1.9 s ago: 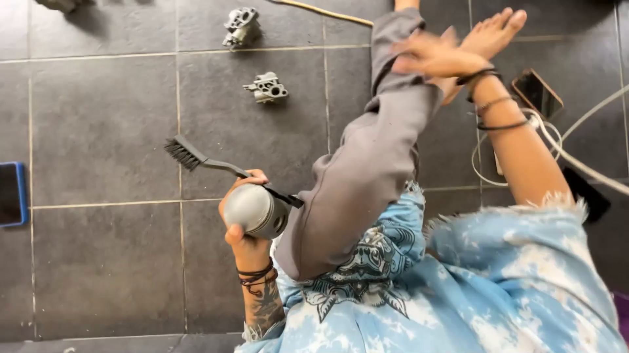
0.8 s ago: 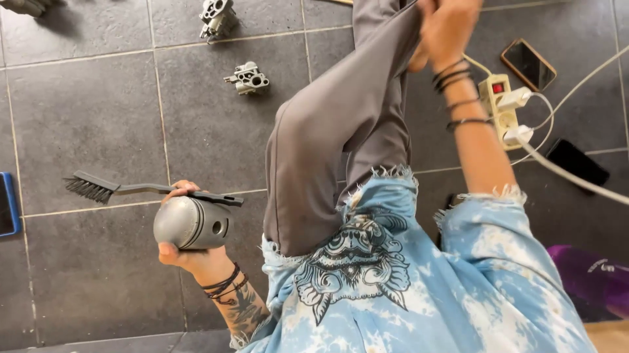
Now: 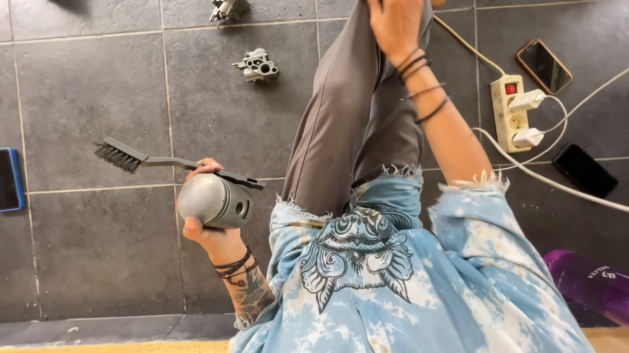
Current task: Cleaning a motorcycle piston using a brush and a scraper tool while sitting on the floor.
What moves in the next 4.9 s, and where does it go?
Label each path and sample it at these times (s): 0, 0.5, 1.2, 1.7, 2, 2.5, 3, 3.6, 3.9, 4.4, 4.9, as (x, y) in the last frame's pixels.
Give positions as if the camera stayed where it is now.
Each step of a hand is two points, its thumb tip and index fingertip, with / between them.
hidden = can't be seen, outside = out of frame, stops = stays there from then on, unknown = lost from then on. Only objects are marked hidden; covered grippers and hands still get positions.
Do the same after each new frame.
gray metal piston: (213, 201) (237, 202) (246, 201) (284, 201) (296, 203) (286, 199) (290, 206) (269, 202) (273, 202) (263, 202) (274, 206)
black cleaning brush: (177, 163) (205, 166) (317, 169) (348, 178) (338, 195) (335, 204) (343, 190) (326, 214) (325, 204) (322, 214) (324, 193)
left hand: (197, 223)/(220, 175) (232, 218)/(247, 169) (197, 203)/(245, 169) (275, 202)/(293, 164) (295, 204)/(305, 172) (291, 202)/(292, 172) (290, 204)/(293, 171) (244, 198)/(273, 167) (252, 195)/(277, 168) (229, 197)/(259, 166) (247, 199)/(266, 170)
right hand: outside (291, 121)/(285, 109) (329, 177)/(315, 172) (334, 189)/(361, 173) (327, 216)/(351, 184) (328, 213)/(348, 190) (328, 205)/(355, 182) (310, 226)/(340, 204) (315, 217)/(341, 195) (307, 224)/(336, 207) (307, 216)/(333, 189)

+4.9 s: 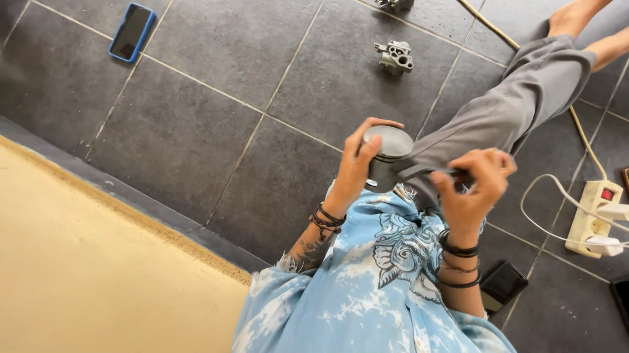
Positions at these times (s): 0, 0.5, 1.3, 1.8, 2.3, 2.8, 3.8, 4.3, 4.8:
black cleaning brush: (436, 170) (436, 180) (428, 192) (446, 175) (429, 183) (449, 167) (421, 187) (424, 182) (438, 187)
left hand: (373, 135)/(394, 122) (382, 140)/(407, 132) (375, 135)/(401, 126) (389, 141)/(405, 131) (368, 126)/(392, 119) (394, 145)/(397, 117) (379, 138)/(404, 130) (373, 134)/(404, 126) (391, 143)/(401, 117)
right hand: (415, 179)/(440, 173) (422, 183)/(445, 182) (408, 189)/(436, 193) (426, 179)/(447, 180) (413, 182)/(438, 184) (429, 173)/(454, 172) (407, 189)/(433, 188) (412, 188)/(433, 183) (410, 185)/(445, 187)

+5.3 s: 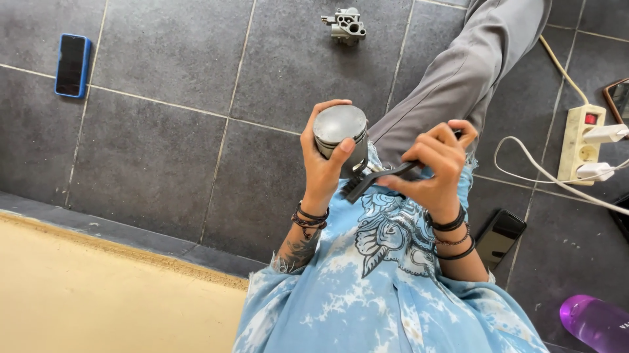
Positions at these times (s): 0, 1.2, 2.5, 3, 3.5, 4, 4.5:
gray metal piston: (342, 138) (343, 146) (344, 147) (344, 149) (351, 154) (343, 150) (348, 152)
black cleaning brush: (398, 171) (392, 170) (400, 156) (408, 152) (415, 145) (401, 165) (411, 141)
left hand: (353, 140)/(345, 101) (334, 137)/(355, 108) (352, 148)/(353, 120) (349, 148)/(361, 122) (352, 148)/(370, 130) (336, 137)/(364, 125) (342, 141)/(366, 124)
right hand: (371, 175)/(410, 165) (374, 177)/(405, 163) (383, 158)/(417, 151) (387, 158)/(416, 147) (390, 164)/(419, 148) (383, 174)/(409, 159) (390, 159)/(418, 140)

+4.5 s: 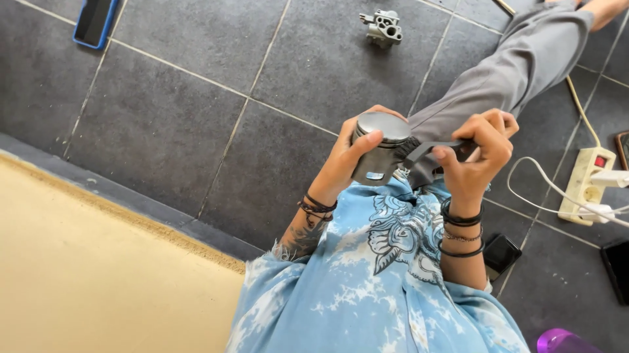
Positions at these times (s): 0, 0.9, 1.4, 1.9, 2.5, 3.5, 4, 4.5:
gray metal piston: (379, 146) (370, 128) (375, 141) (395, 146) (381, 134) (391, 156) (382, 153) (390, 163)
black cleaning brush: (442, 146) (422, 162) (440, 143) (465, 143) (436, 162) (449, 159) (437, 161) (432, 175)
left hand: (379, 132)/(401, 121) (371, 119)/(391, 101) (368, 135)/(387, 105) (392, 142)/(416, 117) (378, 126)/(399, 104) (396, 159)/(413, 131) (388, 158)/(407, 126) (400, 175)/(415, 140)
right hand: (421, 159)/(446, 147) (413, 168)/(439, 157) (419, 158)/(446, 142) (446, 159)/(475, 144) (424, 169)/(444, 159) (439, 156)/(456, 154) (423, 174)/(439, 164) (419, 193)/(430, 172)

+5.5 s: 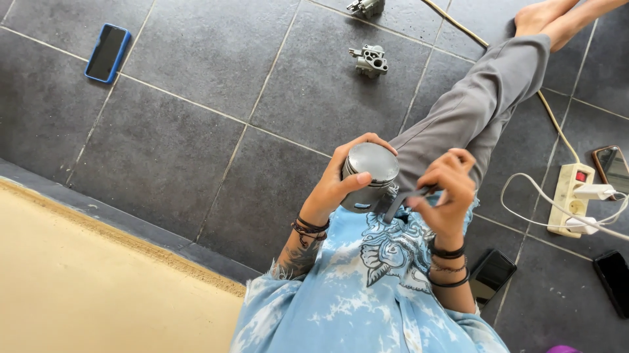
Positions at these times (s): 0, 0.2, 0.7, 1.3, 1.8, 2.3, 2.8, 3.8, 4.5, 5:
gray metal piston: (370, 176) (366, 178) (363, 177) (368, 178) (372, 174) (383, 167) (383, 165) (384, 161) (379, 161) (369, 156)
black cleaning brush: (414, 193) (417, 185) (419, 183) (424, 184) (415, 191) (413, 192) (411, 188) (426, 181) (435, 169) (416, 180)
left hand: (369, 180)/(388, 153) (366, 177)/(386, 153) (363, 185)/(383, 153) (372, 182)/(391, 152) (375, 176)/(393, 152) (376, 161)/(399, 147) (381, 154)/(402, 145) (374, 150)/(398, 142) (390, 169)/(393, 135) (368, 147)/(381, 128)
right hand: (402, 200)/(421, 188) (406, 194)/(423, 184) (401, 199)/(418, 187) (410, 189)/(427, 182) (403, 195)/(421, 188) (394, 198)/(422, 186) (402, 187)/(425, 179) (411, 180)/(438, 177) (417, 173)/(438, 171) (397, 180)/(424, 177)

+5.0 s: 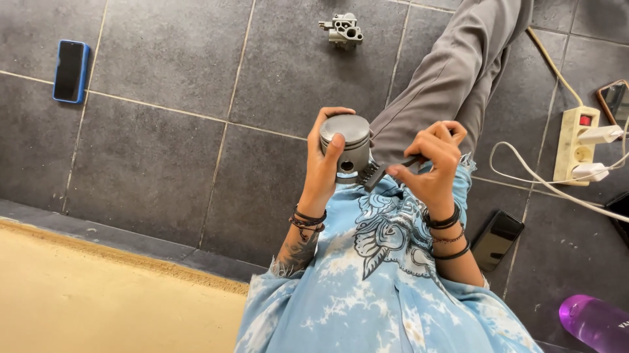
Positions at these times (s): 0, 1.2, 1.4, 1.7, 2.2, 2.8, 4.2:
gray metal piston: (346, 147) (354, 144) (349, 136) (363, 140) (360, 135) (344, 144) (359, 165)
black cleaning brush: (402, 164) (410, 152) (402, 157) (414, 143) (411, 160) (399, 171) (425, 156)
left hand: (341, 140)/(356, 113) (349, 132)/(347, 110) (354, 130)/(355, 107) (370, 136)/(370, 112) (364, 131)/(366, 104) (341, 138)/(349, 109) (357, 169)/(371, 130)
right hand: (380, 167)/(411, 158) (391, 161)/(413, 145) (391, 159)/(416, 148) (409, 149)/(432, 136) (402, 173)/(424, 152) (379, 175)/(414, 162) (402, 168)/(439, 157)

